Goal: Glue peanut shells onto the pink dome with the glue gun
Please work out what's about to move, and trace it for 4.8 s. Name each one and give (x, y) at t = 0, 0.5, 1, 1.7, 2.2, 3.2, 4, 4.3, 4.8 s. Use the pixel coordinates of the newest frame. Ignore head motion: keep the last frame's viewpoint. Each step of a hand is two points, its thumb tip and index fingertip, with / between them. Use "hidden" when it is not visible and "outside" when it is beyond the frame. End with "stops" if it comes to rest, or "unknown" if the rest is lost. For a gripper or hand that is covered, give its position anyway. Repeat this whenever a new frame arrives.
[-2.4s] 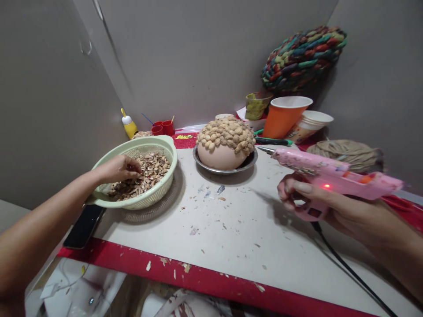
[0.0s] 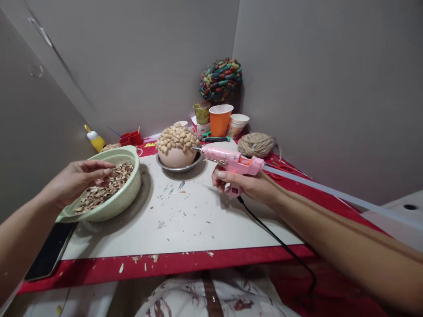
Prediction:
pink hot glue gun: (233, 163) (234, 163) (232, 165) (238, 163) (236, 166) (248, 152) (243, 152) (242, 153) (240, 159)
peanut shell piece: (113, 168) (127, 194) (158, 206) (175, 224) (180, 213) (185, 212) (199, 176) (202, 176) (126, 149)
left hand: (115, 175)/(114, 169) (128, 201)/(128, 197) (160, 205)/(157, 204) (176, 222)/(172, 223) (177, 218)/(175, 224) (183, 213)/(182, 219) (203, 176)/(195, 179) (204, 177)/(198, 176) (126, 152)/(124, 148)
right hand: (215, 173)/(214, 184) (215, 173)/(216, 183) (213, 177)/(216, 185) (215, 179)/(220, 186) (216, 183)/(216, 186) (223, 161)/(226, 173) (220, 162)/(223, 174) (221, 163)/(224, 174) (218, 166)/(220, 179)

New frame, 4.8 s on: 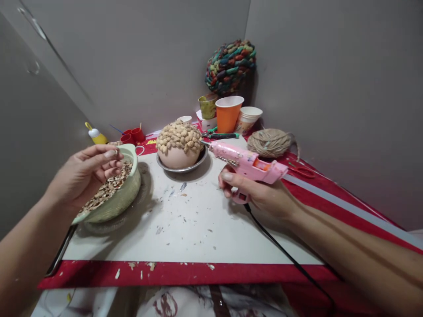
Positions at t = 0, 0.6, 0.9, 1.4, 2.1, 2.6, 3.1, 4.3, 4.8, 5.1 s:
pink hot glue gun: (247, 164) (249, 164) (249, 164) (249, 165) (244, 166) (246, 166) (244, 166) (238, 164) (251, 161) (232, 173)
peanut shell piece: hidden hidden hidden hidden hidden hidden (104, 171) (216, 172) (222, 173) (216, 180)
left hand: (117, 155)/(115, 151) (104, 168)/(108, 160) (106, 171)/(110, 164) (110, 177)/(108, 175) (104, 179)/(102, 179) (118, 185)/(117, 184) (109, 173)/(106, 169) (214, 182)/(211, 176) (215, 183)/(207, 174) (215, 187)/(207, 176)
right hand: (220, 172)/(223, 185) (221, 171)/(225, 184) (221, 171)/(226, 184) (219, 173)/(225, 186) (217, 174)/(223, 187) (219, 173)/(224, 186) (217, 173)/(223, 186) (216, 174)/(223, 179) (221, 174)/(230, 176) (216, 186)/(225, 185)

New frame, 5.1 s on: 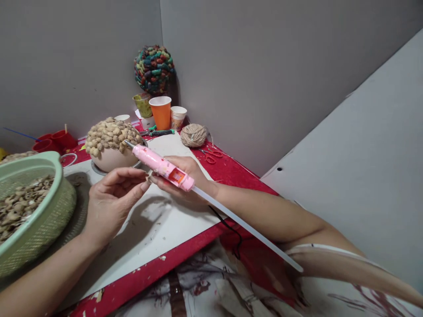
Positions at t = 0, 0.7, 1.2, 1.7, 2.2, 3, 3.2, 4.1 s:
pink hot glue gun: (163, 168) (162, 171) (160, 177) (163, 171) (172, 156) (167, 163) (167, 163) (167, 168)
peanut shell piece: (149, 178) (151, 181) (149, 186) (148, 182) (140, 178) (149, 185) stops
left hand: (149, 185)/(142, 176) (151, 187)/(139, 168) (153, 185)/(140, 173) (151, 186)/(135, 181) (144, 181)/(129, 176) (152, 186)/(149, 187) (149, 184)/(149, 187) (149, 189)/(145, 189)
right hand: (150, 184)/(159, 180) (152, 182)/(162, 183) (150, 189)/(163, 188) (150, 185)/(158, 187) (147, 173)/(153, 179) (144, 185)/(152, 182) (144, 186)/(152, 184) (150, 183)/(155, 182)

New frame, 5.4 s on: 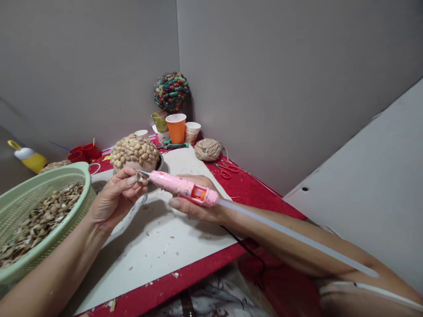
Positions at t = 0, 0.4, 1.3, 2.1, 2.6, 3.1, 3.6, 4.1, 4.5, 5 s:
pink hot glue gun: (184, 188) (181, 190) hidden (163, 161) (158, 167) (160, 166) (167, 175) (173, 184) stops
peanut shell piece: (140, 179) (139, 179) (149, 181) (145, 176) (150, 184) (150, 179) (141, 172) (141, 176) stops
left hand: (140, 181)/(134, 176) (140, 179)/(134, 173) (155, 186)/(144, 182) (145, 176)/(138, 170) (149, 184)/(142, 179) (149, 180)/(142, 179) (140, 172)/(132, 171) (142, 177)/(133, 176) stops

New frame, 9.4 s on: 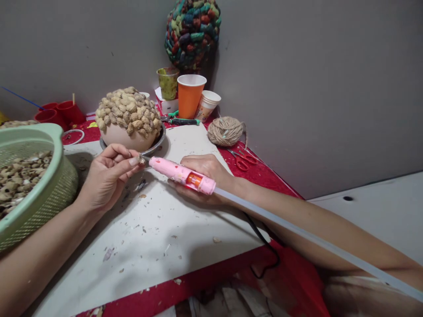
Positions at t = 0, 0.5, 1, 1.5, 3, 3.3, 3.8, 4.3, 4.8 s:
pink hot glue gun: (181, 175) (181, 176) (180, 177) (180, 179) (143, 70) (141, 71) (141, 70) (140, 73) (139, 75)
peanut shell piece: (142, 159) (143, 160) (142, 160) (140, 157) (108, 118) (118, 119) (120, 121) (116, 124) (115, 125)
left hand: (141, 161)/(128, 156) (144, 163)/(129, 156) (141, 161)/(128, 157) (140, 159)/(125, 154) (114, 118)/(100, 115) (119, 121)/(112, 118) (118, 122)/(116, 121) (114, 127)/(112, 121) (114, 126)/(114, 122)
right hand: (171, 183)/(185, 184) (171, 184)/(186, 185) (172, 186)/(186, 187) (173, 186)/(187, 186) (127, 90)/(136, 97) (130, 93)/(143, 95) (129, 86)/(143, 97) (132, 92)/(145, 98) (129, 96)/(143, 97)

